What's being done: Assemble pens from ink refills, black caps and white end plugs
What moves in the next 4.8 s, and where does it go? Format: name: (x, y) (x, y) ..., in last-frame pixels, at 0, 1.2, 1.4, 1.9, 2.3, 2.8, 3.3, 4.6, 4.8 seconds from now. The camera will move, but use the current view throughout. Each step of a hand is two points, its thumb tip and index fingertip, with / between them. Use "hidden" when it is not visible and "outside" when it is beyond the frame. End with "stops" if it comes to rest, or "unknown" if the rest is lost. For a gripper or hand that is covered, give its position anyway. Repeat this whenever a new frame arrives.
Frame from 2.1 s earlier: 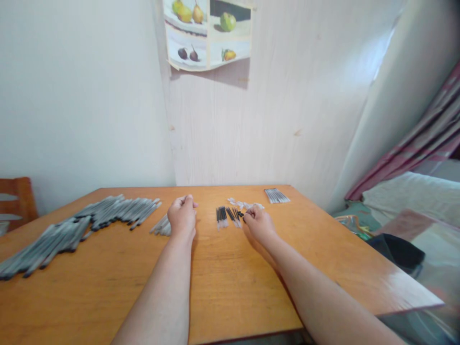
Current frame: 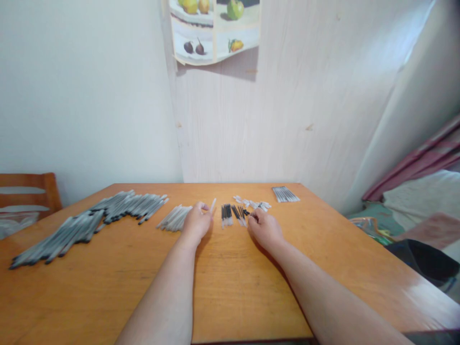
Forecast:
translucent pen barrel: (212, 207) (211, 205) (212, 204) (211, 202) (201, 203) (195, 205) (197, 206) (221, 209) (221, 209)
black ink refill: hidden (243, 215) (243, 215) (240, 214) (224, 213) (218, 221) (219, 220) (230, 209) (227, 209)
left hand: (210, 216)/(210, 211) (214, 210)/(215, 203) (215, 211)/(214, 201) (214, 209)/(210, 202) (205, 206)/(201, 203) (199, 206)/(197, 204) (202, 207)/(200, 205) (232, 211)/(231, 208) (232, 210)/(231, 208)
right hand: (252, 219)/(251, 222) (248, 224)/(249, 226) (248, 223)/(249, 227) (249, 219)/(251, 225) (240, 224)/(244, 232) (237, 231)/(241, 238) (238, 229)/(241, 236) (245, 212)/(241, 211) (245, 212)/(242, 206)

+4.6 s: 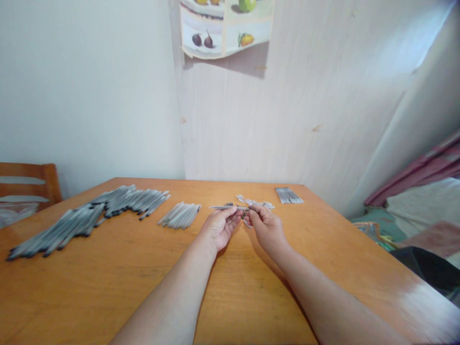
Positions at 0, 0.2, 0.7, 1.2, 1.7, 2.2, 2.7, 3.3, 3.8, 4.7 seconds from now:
translucent pen barrel: (224, 208) (225, 208) (236, 207) (242, 215) (247, 215) (242, 213) (243, 214) (244, 213) (250, 219) (251, 220)
black pen cap: hidden hidden hidden hidden hidden hidden (265, 221) (266, 222) (265, 207) (263, 210)
left hand: (236, 210)/(235, 207) (236, 209)/(235, 207) (236, 205)/(235, 209) (247, 220)/(249, 221) (249, 219)/(250, 222) (245, 216)/(246, 219) (246, 216)/(245, 219) (247, 218)/(246, 220) (251, 224)/(250, 226) (252, 225)/(251, 227)
right hand: (250, 212)/(246, 210) (249, 211)/(247, 205) (256, 205)/(255, 208) (258, 207)/(258, 211) (261, 209)/(256, 205) (273, 215)/(269, 216) (270, 227)/(271, 229) (269, 228)/(271, 230) (268, 209)/(269, 207) (266, 212)/(264, 209)

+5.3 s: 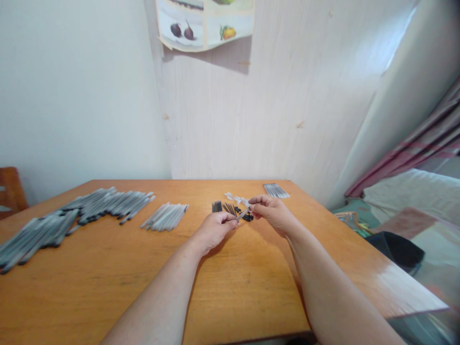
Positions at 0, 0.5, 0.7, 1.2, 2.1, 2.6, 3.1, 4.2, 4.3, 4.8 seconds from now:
right hand: (251, 208)/(249, 205) (250, 206)/(254, 213) (250, 206)/(254, 213) (249, 205)/(255, 215) (249, 202)/(253, 212) (249, 200)/(258, 216) (248, 202)/(253, 214) (248, 203)/(252, 212) stops

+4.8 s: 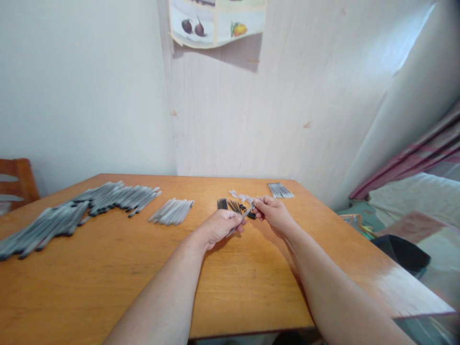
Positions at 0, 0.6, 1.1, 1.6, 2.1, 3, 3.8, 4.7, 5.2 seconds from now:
translucent pen barrel: (242, 218) (242, 216) (237, 210) (229, 207) (228, 208) (217, 198) (217, 199) stops
black pen cap: (254, 203) (253, 204) (245, 195) (234, 188) (234, 188) (210, 180) (204, 185) (205, 188) (204, 189)
white end plug: hidden hidden hidden hidden (262, 207) (252, 207) (235, 216) stops
left hand: (246, 218)/(247, 225) (246, 221)/(241, 228) (241, 214)/(237, 219) (233, 206)/(231, 212) (233, 206)/(231, 211) (224, 198)/(221, 200) stops
right hand: (254, 199)/(256, 208) (253, 199)/(256, 208) (268, 194)/(266, 199) (263, 209)/(258, 202) (265, 209)/(263, 214) (252, 208)/(253, 213) (235, 218)/(237, 222) (236, 214)/(238, 220) (235, 213)/(238, 220)

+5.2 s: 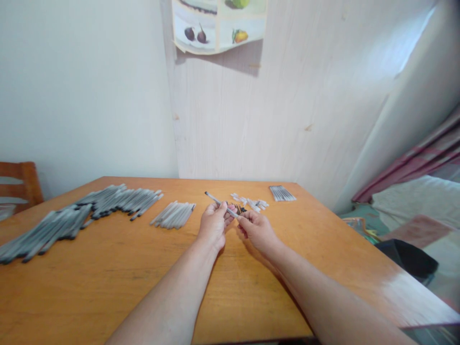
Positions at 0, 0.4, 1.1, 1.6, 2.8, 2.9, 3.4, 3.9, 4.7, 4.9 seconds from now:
translucent pen barrel: (221, 205) (221, 205) (224, 204) (227, 202) (236, 211) (235, 211) (230, 207) (227, 204) (242, 192) (262, 185)
black pen cap: (206, 193) (206, 194) (210, 188) (215, 186) (236, 189) (237, 189) (219, 187) (213, 188) (231, 177) (253, 173)
white end plug: (237, 218) (238, 216) (238, 218) (238, 219) (234, 234) (234, 234) (240, 227) (240, 219) hidden hidden
left hand: (227, 202)/(225, 206) (226, 203)/(225, 205) (229, 201)/(228, 204) (232, 204)/(233, 205) (239, 212)/(241, 209) (239, 212)/(241, 210) (233, 208)/(234, 206) (233, 206)/(232, 205) (225, 202)/(225, 204) (221, 203)/(221, 205)
right hand: (237, 217)/(240, 223) (237, 218)/(239, 223) (238, 218)/(240, 224) (238, 220)/(240, 225) (254, 207)/(255, 216) (254, 208)/(254, 215) (240, 220)/(243, 225) (238, 219)/(239, 224) (253, 205)/(253, 209) (270, 197)/(270, 202)

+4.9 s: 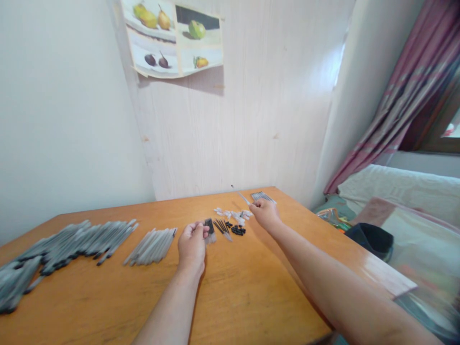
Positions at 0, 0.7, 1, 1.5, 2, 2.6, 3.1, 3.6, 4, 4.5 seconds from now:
translucent pen barrel: (243, 196) (266, 199) stops
left hand: (204, 224)/(204, 225) (203, 224)/(203, 226) (203, 224)/(203, 226) (203, 224)/(203, 227) (204, 224)/(203, 226) (203, 224)/(202, 227) (203, 223)/(202, 227) (200, 222)/(199, 226) (198, 223)/(198, 225) (190, 222)/(190, 223)
right hand: (252, 207)/(253, 212) (268, 205)/(270, 209) stops

